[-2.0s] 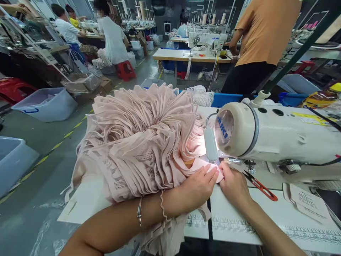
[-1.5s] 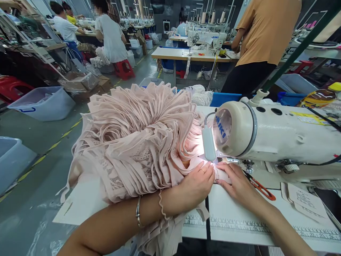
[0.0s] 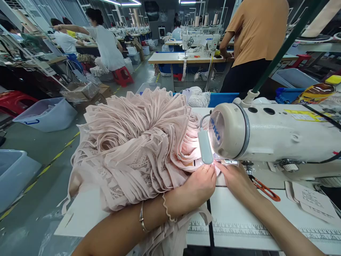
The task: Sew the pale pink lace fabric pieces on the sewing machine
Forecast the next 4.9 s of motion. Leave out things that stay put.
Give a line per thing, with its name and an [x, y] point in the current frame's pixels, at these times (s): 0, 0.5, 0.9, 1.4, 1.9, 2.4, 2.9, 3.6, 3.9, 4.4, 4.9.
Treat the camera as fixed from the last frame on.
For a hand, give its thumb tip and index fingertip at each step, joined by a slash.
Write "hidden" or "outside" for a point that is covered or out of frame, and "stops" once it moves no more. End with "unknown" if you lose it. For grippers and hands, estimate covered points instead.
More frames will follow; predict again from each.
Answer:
left hand: [212, 176]/[215, 170] [210, 175]/[214, 169] [203, 171]/[204, 175] [205, 168]/[204, 174] unknown

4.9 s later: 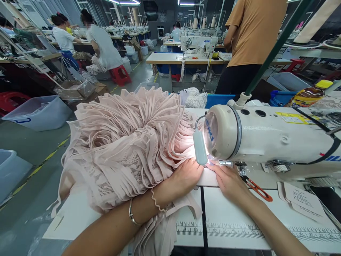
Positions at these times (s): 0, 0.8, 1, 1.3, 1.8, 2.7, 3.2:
pale pink lace fabric piece: [201, 165] [190, 151] [188, 146] [188, 146] [188, 146] [187, 144] hidden
left hand: [197, 169]/[199, 174] [198, 163]/[199, 166] [201, 162]/[201, 164] [202, 162]/[201, 165] [202, 160]/[202, 162] [197, 153]/[198, 149] [183, 175]/[185, 177]
right hand: [219, 173]/[206, 166] [222, 167]/[210, 162] [225, 171]/[212, 167] [226, 173]/[209, 164] [224, 173]/[208, 161] [219, 170]/[209, 161] [205, 185]/[202, 185]

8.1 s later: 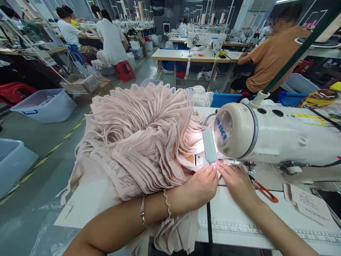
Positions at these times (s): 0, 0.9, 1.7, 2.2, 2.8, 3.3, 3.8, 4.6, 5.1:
pale pink lace fabric piece: [200, 166] [200, 162] [202, 159] [199, 153] [199, 151] [199, 150] [200, 153] stops
left hand: [214, 181]/[216, 173] [213, 175]/[216, 169] [206, 172]/[207, 174] [205, 167]/[207, 171] [210, 169]/[213, 171] [207, 164]/[212, 165] [210, 172]/[210, 172] [209, 173]/[209, 173] [206, 170]/[206, 174]
right hand: [228, 172]/[213, 164] [228, 171]/[213, 160] [230, 171]/[213, 163] [224, 171]/[211, 163] [222, 170]/[216, 166] [222, 169]/[217, 166] [219, 172]/[216, 172] [227, 175]/[215, 172] [227, 174]/[214, 172]

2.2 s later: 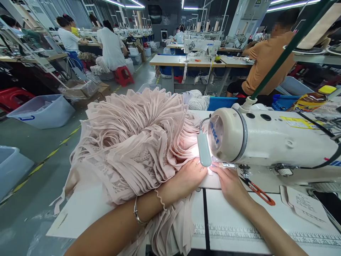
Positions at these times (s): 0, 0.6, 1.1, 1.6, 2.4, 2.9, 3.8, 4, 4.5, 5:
left hand: [202, 171]/[204, 175] [206, 173]/[209, 174] [204, 168]/[209, 169] [207, 176]/[207, 176] [206, 177]/[206, 177] [203, 174]/[203, 178] [204, 177]/[206, 179] [203, 177]/[205, 178] [204, 176]/[203, 180] [204, 173]/[203, 177]
right hand: [222, 175]/[208, 167] [219, 174]/[213, 169] [219, 172]/[214, 169] [216, 175]/[213, 176] [223, 179]/[212, 176] [224, 177]/[211, 176] [226, 180]/[211, 177] [225, 179]/[211, 176] [224, 181]/[209, 176] [224, 178]/[211, 177]

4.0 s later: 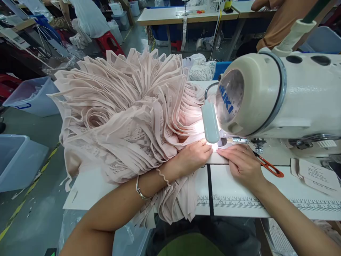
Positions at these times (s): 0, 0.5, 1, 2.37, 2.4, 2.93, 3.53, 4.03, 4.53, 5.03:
pale pink lace fabric piece: [198, 139] [199, 138] [199, 131] [197, 129] [197, 128] [198, 125] [197, 124] [196, 121] [195, 121] [192, 122]
left hand: [207, 153]/[209, 154] [208, 152]/[207, 156] [209, 150]/[208, 153] [209, 147]/[215, 146] [209, 147]/[215, 146] [208, 140]/[212, 142] [206, 143]/[206, 147] [211, 143]/[210, 142] stops
right hand: [232, 154]/[217, 152] [230, 157]/[214, 152] [230, 153]/[216, 153] [231, 153]/[216, 147] [231, 152]/[216, 147] [228, 150]/[214, 142] [231, 146]/[219, 141] [231, 149]/[217, 139] [232, 150]/[215, 139] [229, 151]/[214, 140]

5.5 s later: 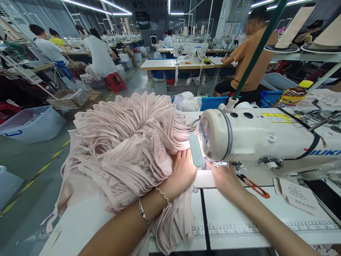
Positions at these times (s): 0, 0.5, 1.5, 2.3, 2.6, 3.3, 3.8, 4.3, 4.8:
pale pink lace fabric piece: hidden [187, 189] [184, 168] [188, 162] [193, 169] stops
left hand: [195, 159]/[195, 155] [182, 185]/[182, 183] [192, 185]/[191, 182] [190, 177]/[193, 178] [205, 182]/[205, 176] [202, 183]/[204, 174] [200, 183]/[205, 175] [202, 188]/[209, 176] [204, 185]/[208, 177]
right hand: [217, 172]/[205, 162] [195, 187]/[188, 176] unknown

